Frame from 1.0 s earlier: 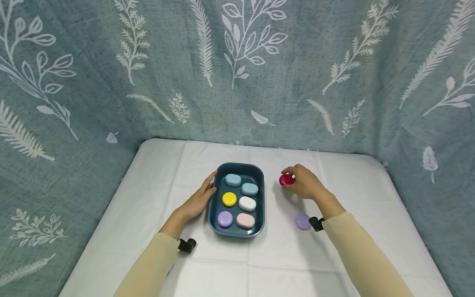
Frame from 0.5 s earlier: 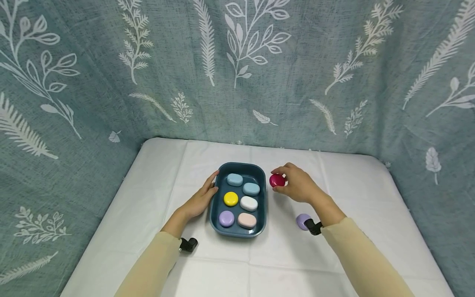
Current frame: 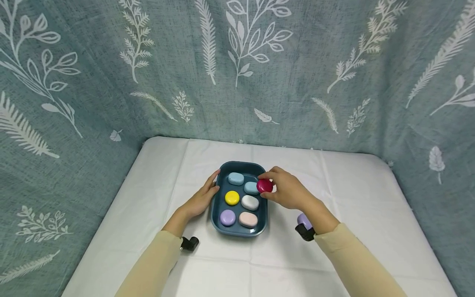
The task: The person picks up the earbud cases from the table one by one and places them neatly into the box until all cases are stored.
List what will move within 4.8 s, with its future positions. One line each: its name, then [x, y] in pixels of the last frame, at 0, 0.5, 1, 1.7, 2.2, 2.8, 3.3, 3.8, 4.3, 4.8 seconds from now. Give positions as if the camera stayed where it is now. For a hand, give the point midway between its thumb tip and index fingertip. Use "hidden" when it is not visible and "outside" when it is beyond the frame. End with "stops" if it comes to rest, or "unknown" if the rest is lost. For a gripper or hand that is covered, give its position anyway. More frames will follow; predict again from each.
round crimson earbud case: [264, 186] [248, 198] [240, 204] [238, 207] stops
right hand: [265, 185] [249, 197] [243, 203] [240, 205] [240, 205] [249, 201] [270, 196] [290, 201] [301, 211] [303, 217]

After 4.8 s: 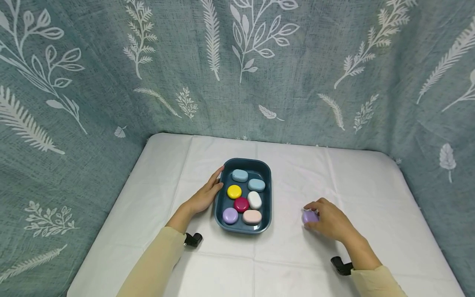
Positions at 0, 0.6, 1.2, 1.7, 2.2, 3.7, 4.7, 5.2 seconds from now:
round lavender earbud case: [310, 218] [309, 218] [304, 212] [291, 198] [276, 188] [247, 187] stops
right hand: [307, 215] [307, 216] [302, 208] [291, 196] [277, 185] [249, 185] stops

